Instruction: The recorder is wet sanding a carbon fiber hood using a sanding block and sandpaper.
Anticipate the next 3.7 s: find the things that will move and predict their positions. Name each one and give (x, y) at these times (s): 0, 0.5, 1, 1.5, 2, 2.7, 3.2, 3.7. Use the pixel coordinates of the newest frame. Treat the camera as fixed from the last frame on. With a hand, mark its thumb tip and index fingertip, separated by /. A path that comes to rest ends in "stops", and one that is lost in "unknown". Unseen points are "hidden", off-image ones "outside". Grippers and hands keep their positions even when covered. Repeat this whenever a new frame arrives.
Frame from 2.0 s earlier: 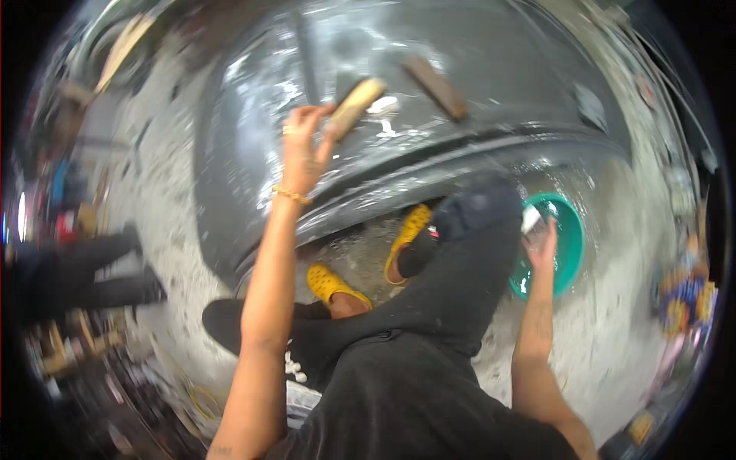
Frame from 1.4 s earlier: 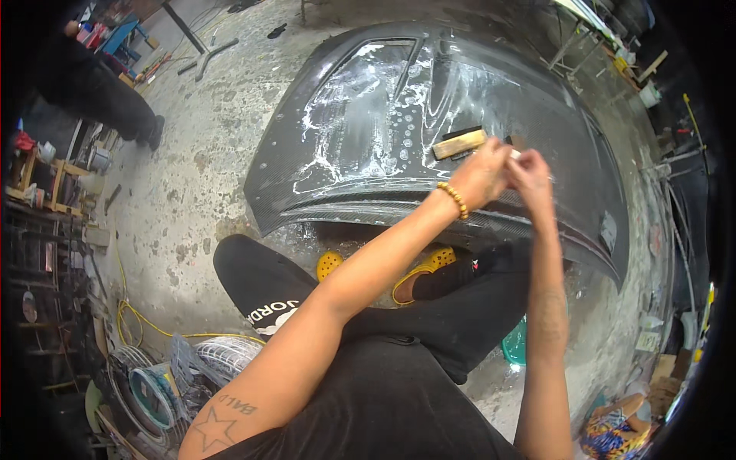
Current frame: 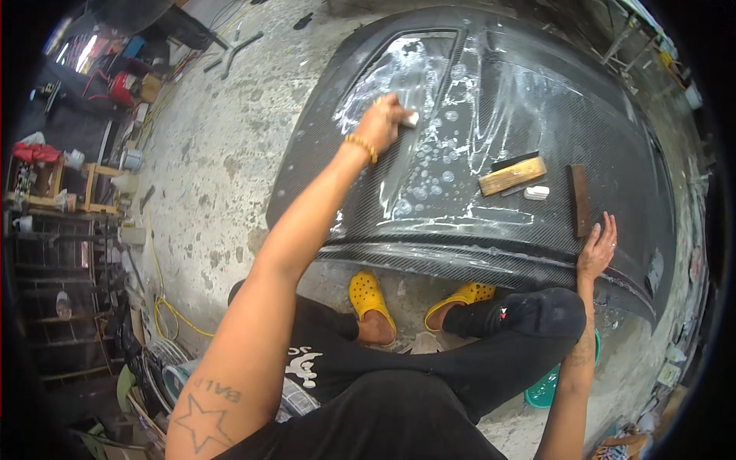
small white sanding block: (409, 118) (341, 212) (390, 58) (345, 195) (255, 221) (288, 202) (333, 184) (354, 157)
left hand: (405, 116)/(406, 115) (328, 214)/(341, 204) (381, 59)/(392, 55) (330, 193)/(343, 192) (259, 228)/(258, 218) (283, 211)/(288, 198) (323, 179)/(335, 177) (341, 157)/(347, 154)
right hand: (599, 225)/(608, 212) (599, 222)/(608, 211) (596, 230)/(604, 217) (598, 221)/(608, 210) (499, 244)/(504, 198) (445, 250)/(403, 235) (451, 284)/(428, 242) (451, 287)/(427, 244)

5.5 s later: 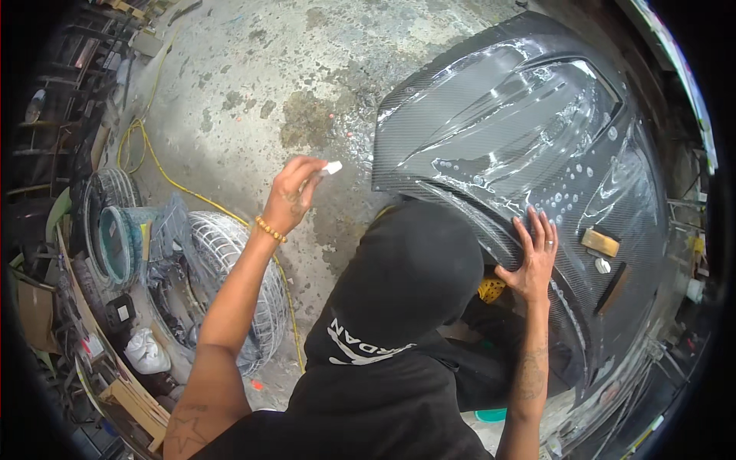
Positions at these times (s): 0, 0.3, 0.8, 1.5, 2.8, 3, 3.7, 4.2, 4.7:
small white sanding block: (330, 169) (446, 124) (512, 93) (365, 159) (361, 143) (404, 101) (415, 106) (361, 52) (576, 384)
left hand: (317, 178)/(324, 164) (430, 115)/(450, 112) (498, 85)/(508, 86) (345, 166)/(360, 157) (350, 146)/(364, 140) (395, 106)/(414, 102) (400, 102)/(413, 104) (344, 77)/(351, 49) (572, 260)/(597, 239)
right hand: (501, 265)/(516, 218) (489, 269)/(503, 218) (492, 268)/(507, 218) (498, 263)/(513, 215) (491, 265)/(512, 220) (484, 270)/(507, 225) (495, 262)/(513, 215) (488, 239)/(514, 200) (576, 382)/(576, 376)

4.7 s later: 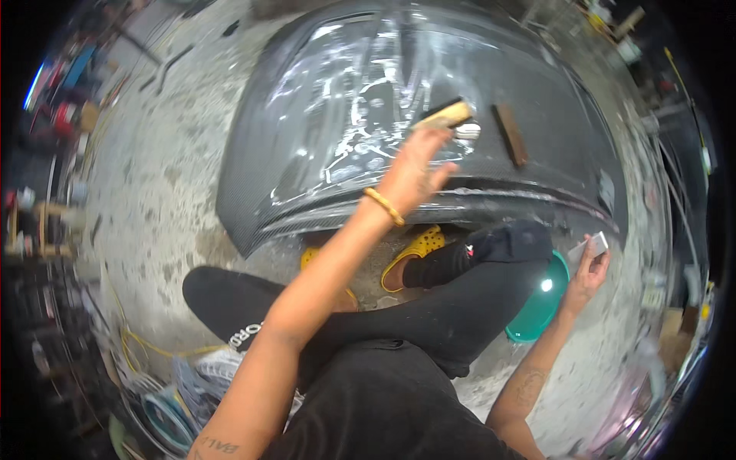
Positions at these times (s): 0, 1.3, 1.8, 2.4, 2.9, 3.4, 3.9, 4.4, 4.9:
small white sanding block: (591, 246) (536, 311) stops
yellow wooden sanding block with black sandpaper: (446, 116) (518, 118) (345, 140) (317, 177) (402, 169) (426, 168) (416, 168) (405, 170) (351, 172)
left hand: (454, 168)/(455, 132) (513, 115)/(517, 110) (343, 135)/(341, 125) (321, 189)/(325, 165) (422, 175)/(427, 162) (445, 175)/(450, 164) (440, 171)/(446, 156) (427, 177)/(432, 167) (362, 186)/(370, 168)
right hand: (592, 243)/(590, 238) (534, 121)/(515, 135) (502, 133)/(494, 137) (521, 164)/(526, 149) (522, 157)/(537, 145) (543, 153)/(562, 143) (548, 148)/(566, 137) stops

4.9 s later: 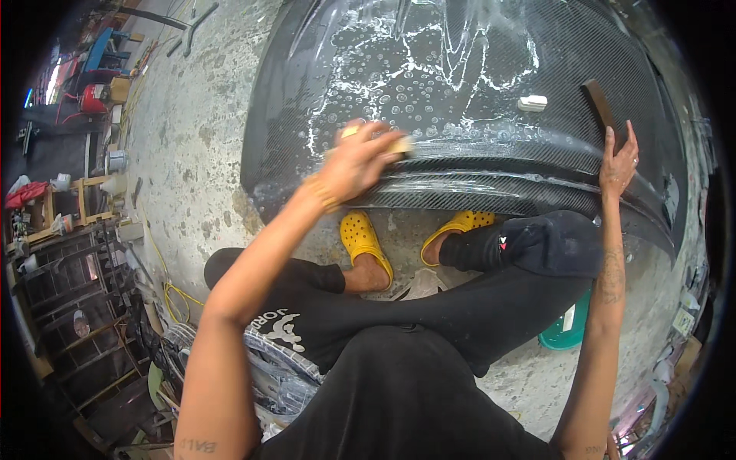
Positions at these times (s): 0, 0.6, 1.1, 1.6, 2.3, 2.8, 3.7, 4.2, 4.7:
yellow wooden sanding block with black sandpaper: (377, 143) (383, 138) (325, 166) (261, 188) (323, 164) (297, 201) (255, 178) (297, 210) (283, 210)
left hand: (392, 156)/(401, 136) (404, 151)/(408, 131) (336, 175)/(339, 153) (281, 187)/(277, 175) (335, 164)/(327, 152) (305, 204)/(294, 192) (264, 191)/(254, 178) (294, 211)/(284, 198) (286, 213)/(271, 199)
right hand: (610, 129)/(630, 121) (616, 130)/(633, 119) (619, 132)/(634, 121) (620, 132)/(634, 121) (622, 133)/(636, 122) (629, 136)/(641, 125) (624, 129)/(634, 116) (635, 137)/(645, 127) (628, 129)/(638, 119)

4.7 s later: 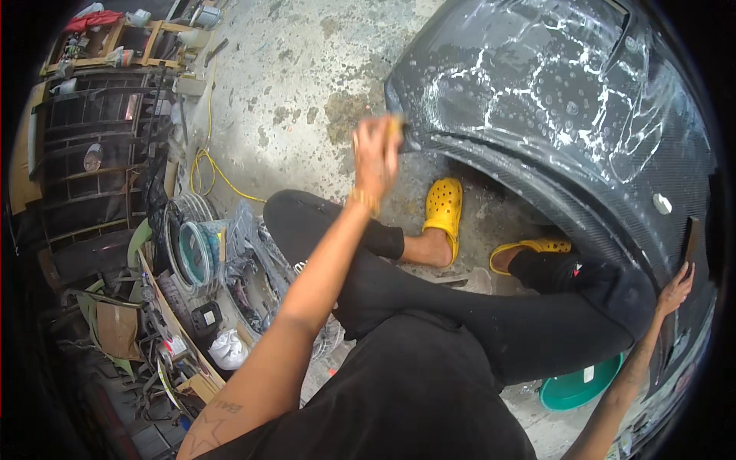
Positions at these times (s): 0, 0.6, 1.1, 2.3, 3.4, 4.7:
yellow wooden sanding block with black sandpaper: (393, 130) (398, 152) (390, 124) (397, 108) (403, 141) (405, 105)
left hand: (396, 135)/(388, 112) (405, 158)/(392, 142) (399, 124)/(386, 111) (404, 117)/(392, 99) (407, 149)/(398, 125) (406, 107)/(401, 85)

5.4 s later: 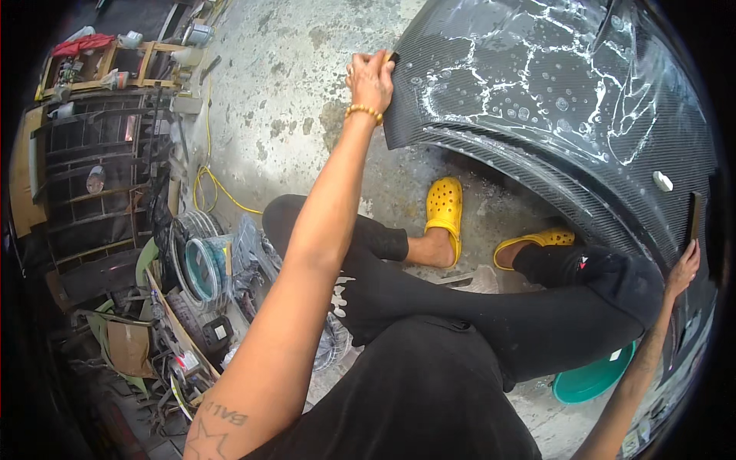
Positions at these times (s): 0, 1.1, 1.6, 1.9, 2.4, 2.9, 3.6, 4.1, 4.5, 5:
yellow wooden sanding block with black sandpaper: (388, 61) (450, 85) (450, 11) (465, 110) (492, 118) (490, 110) (558, 131) (529, 115) (625, 191) (652, 224)
left hand: (390, 71)/(388, 55) (447, 94)/(458, 76) (448, 24)/(457, 10) (462, 119)/(480, 101) (496, 129)/(516, 114) (481, 120)/(505, 106) (557, 146)/(576, 140) (531, 123)/(553, 117) (622, 216)/(630, 210) (660, 238)/(664, 229)
right hand: (689, 246)/(697, 237) (682, 248)/(691, 243) (681, 236)/(689, 230) (676, 256)/(685, 250) (679, 249)/(689, 244) (679, 244)/(689, 240) (675, 232)/(689, 230) (676, 239)/(683, 252) (677, 257)/(684, 269) (681, 244)/(688, 258)

